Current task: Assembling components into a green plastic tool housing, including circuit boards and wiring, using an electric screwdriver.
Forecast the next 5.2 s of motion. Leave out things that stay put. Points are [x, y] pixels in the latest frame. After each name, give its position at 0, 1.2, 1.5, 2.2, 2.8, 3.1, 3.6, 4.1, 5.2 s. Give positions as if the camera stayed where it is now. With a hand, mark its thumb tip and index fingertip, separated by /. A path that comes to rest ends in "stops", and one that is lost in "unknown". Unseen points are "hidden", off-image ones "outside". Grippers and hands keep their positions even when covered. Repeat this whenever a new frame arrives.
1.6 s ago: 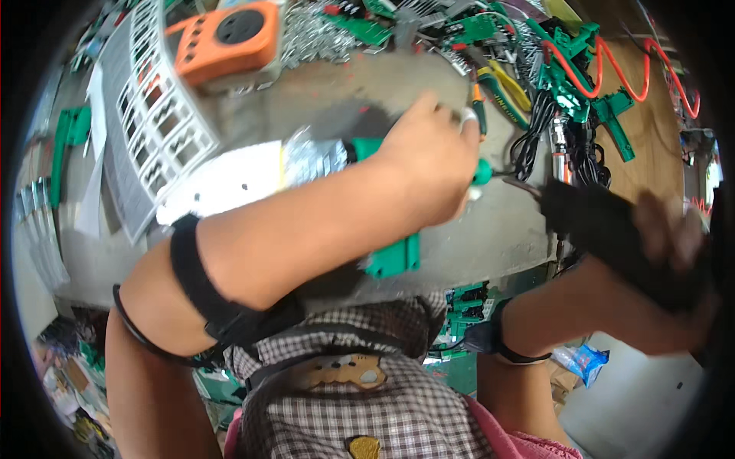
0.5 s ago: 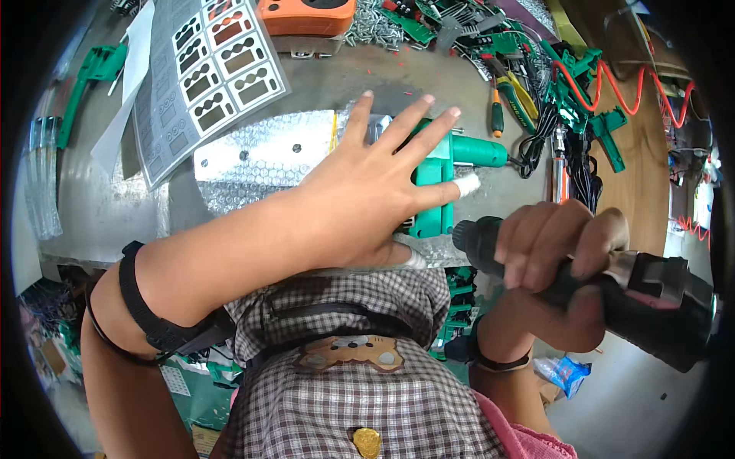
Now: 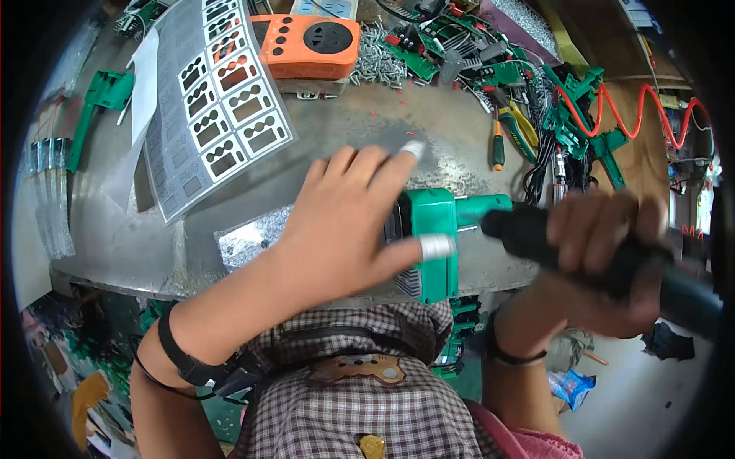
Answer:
green assembled tool with bubble-wrapped heating plate: [419, 224] [333, 226] [333, 226] [398, 226] [401, 226] [402, 225] [395, 225] [390, 226] [455, 237]
dark green electric screwdriver: [597, 262] [616, 240] [545, 209] [524, 208] [512, 212] [515, 209] [534, 238] [517, 245] [548, 204]
left hand: [427, 253]/[412, 153] [469, 250]/[451, 166] [409, 234]/[411, 145] [352, 267]/[365, 197] [366, 269]/[372, 197] [358, 266]/[373, 200] [358, 268]/[369, 186] [361, 264]/[364, 188] [366, 263]/[454, 169]
right hand: [652, 292]/[642, 224] [664, 239]/[669, 199] [606, 195]/[590, 176] [593, 187]/[575, 178] [581, 187]/[564, 180] [584, 187]/[565, 182] [603, 228]/[587, 213] [593, 240]/[579, 225] [544, 235]/[563, 179]

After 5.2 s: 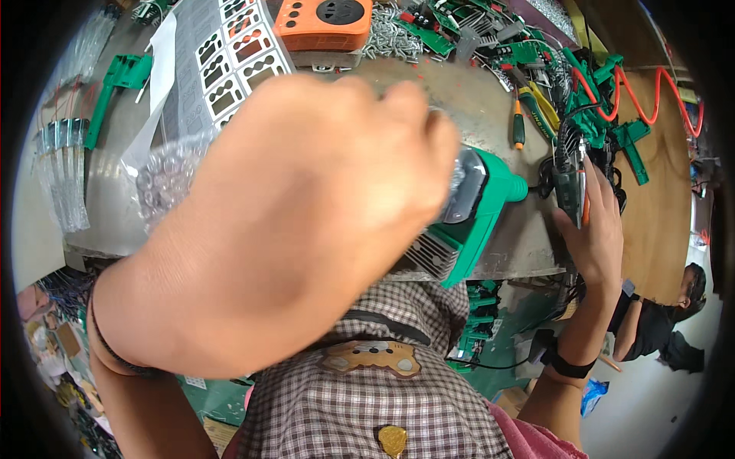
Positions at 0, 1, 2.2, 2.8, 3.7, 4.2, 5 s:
green assembled tool with bubble-wrapped heating plate: [465, 201] [365, 183] [365, 183] [395, 171] [397, 183] stops
gray label sheet: [224, 63] [229, 62] [205, 68] [200, 83] stops
gray control panel sticker: hidden [194, 30] hidden [472, 158] [415, 199] stops
left hand: [370, 231]/[460, 125] [183, 79]/[181, 40] unknown
right hand: [565, 218]/[584, 158] [212, 31]/outside [214, 3]/outside [499, 146]/[485, 167] [439, 194]/[437, 205] [437, 194]/[437, 205] unknown

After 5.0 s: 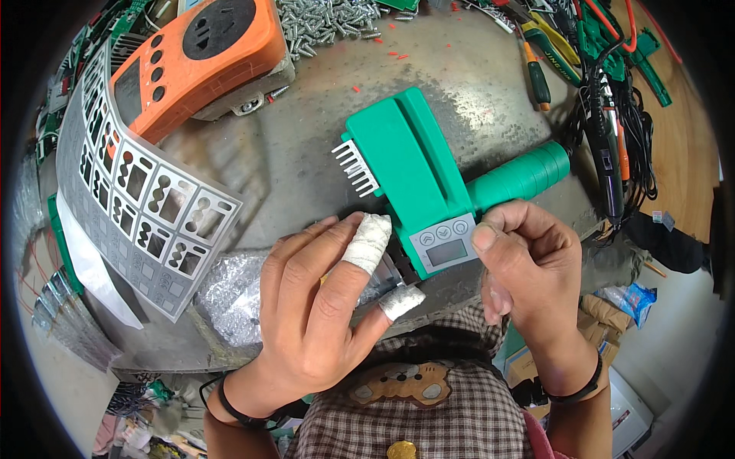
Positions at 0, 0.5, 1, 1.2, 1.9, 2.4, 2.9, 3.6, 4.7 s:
green assembled tool with bubble-wrapped heating plate: [413, 216] [410, 212] [404, 205] [407, 201] [417, 193] [370, 160] outside [223, 328] hidden
left hand: [397, 296]/[369, 225] [380, 291]/[405, 257] [397, 282]/[337, 195] [389, 278]/[343, 188] [393, 270]/[351, 179] [470, 173]/[477, 126] outside [224, 338]/[222, 328] [368, 296]/[357, 196]

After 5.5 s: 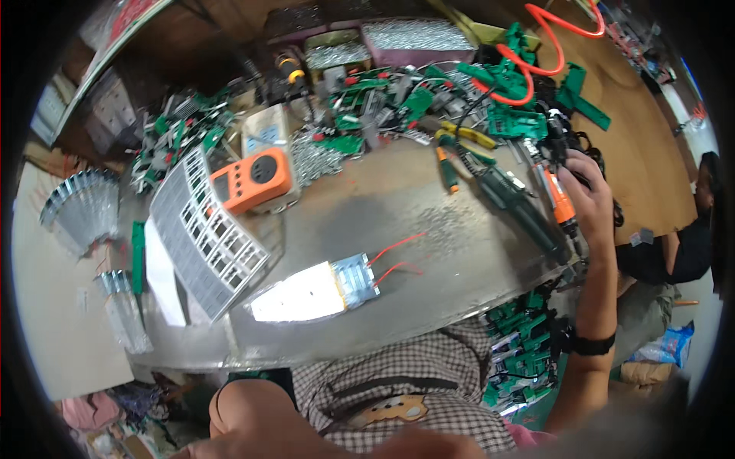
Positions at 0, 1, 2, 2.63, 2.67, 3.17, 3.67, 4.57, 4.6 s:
wrapped heating plate with red wires: [319, 290] [303, 296] [341, 287] [341, 287] [341, 287] [341, 287] [341, 287] [350, 288] [350, 289]
green plastic housing half: [517, 120] [517, 120] [294, 279] [290, 281] [292, 282] [379, 257] [384, 237] [435, 253] [435, 255]
bunch of long metal screws: hidden hidden hidden [455, 205] [456, 207] [416, 202] [433, 211] [388, 274] [391, 274]
left hand: [384, 387]/[384, 260] [380, 303]/[381, 246] [351, 277]/[343, 242] [310, 241]/[310, 219] [308, 243]/[307, 219] [356, 279]/[368, 252] [340, 237]/[362, 230] [382, 310]/[366, 240] [381, 309]/[367, 245]
right hand: [564, 172]/[565, 162] [452, 200]/[456, 186] [493, 132]/[493, 129] [459, 210]/[455, 197] [461, 214]/[457, 202] [416, 212]/[411, 196] [419, 226]/[418, 210] [450, 248]/[433, 224] [449, 252]/[433, 231]

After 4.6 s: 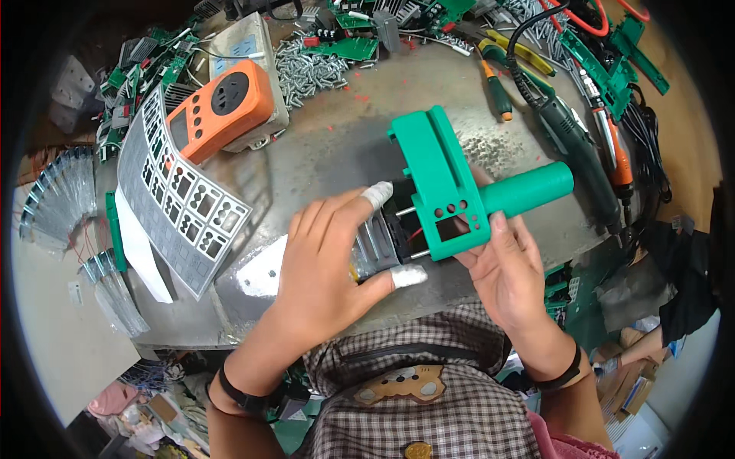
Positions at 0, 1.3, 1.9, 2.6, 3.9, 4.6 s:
dark green electric screwdriver: [577, 153] [627, 156] [564, 195] [563, 200] [557, 144] hidden
wrapped heating plate with red wires: [356, 247] [337, 266] [331, 286] [331, 275] [337, 230] [358, 237]
green plastic housing half: [459, 193] [440, 190] [445, 190] [444, 191] [442, 211] [420, 195]
white backing sheet with green dots: [140, 252] [140, 252] [140, 252] [140, 252] [140, 252] [115, 201]
left hand: [399, 275]/[379, 192] [420, 170]/[417, 158] [424, 166]/[425, 161] [427, 150]/[422, 148] [438, 142]/[428, 116] [99, 274]/[55, 228]
right hand: [497, 209]/[469, 172] [623, 172]/[591, 137] [660, 155]/[634, 126] [654, 178]/[634, 158] [620, 106]/[597, 94] [490, 260]/[473, 63]

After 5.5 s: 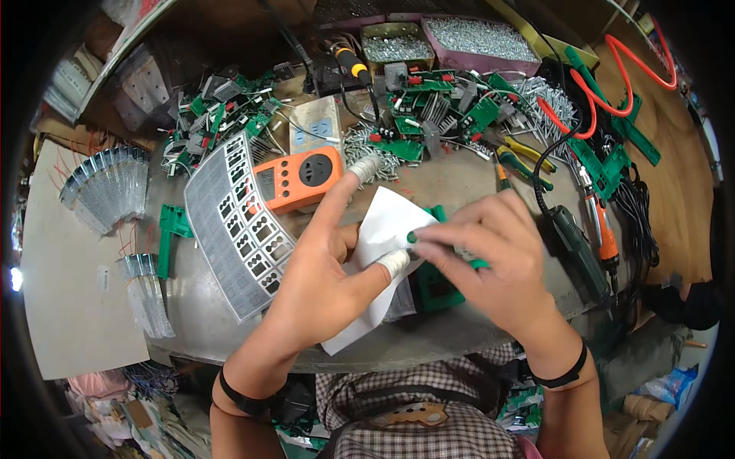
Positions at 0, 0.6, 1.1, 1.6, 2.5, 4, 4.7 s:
wrapped heating plate with red wires: [396, 301] [396, 301] [343, 304] [330, 287] [362, 296] hidden [393, 293]
green plastic housing half: [439, 281] [439, 281] [447, 266] [456, 287] stops
white backing sheet with green dots: [381, 258] [380, 282] [204, 251] [196, 236] stops
small green round sticker: [412, 238] [445, 234] hidden hidden hidden hidden hidden
green circuit board with heat sink and wire: hidden hidden hidden hidden [438, 105] [536, 241] [560, 280]
left hand: [392, 264]/[361, 178] [391, 255]/[365, 204] [190, 227]/[165, 187] [417, 323]/[406, 256] [397, 201]/[390, 167] [446, 280]/[465, 212] [413, 289]/[442, 238]
right hand: [433, 243]/[435, 227] [469, 244]/[465, 236] [497, 280]/[483, 245] [479, 232]/[476, 217] [459, 132]/[459, 108] [537, 222]/[511, 197] [530, 279]/[532, 257]

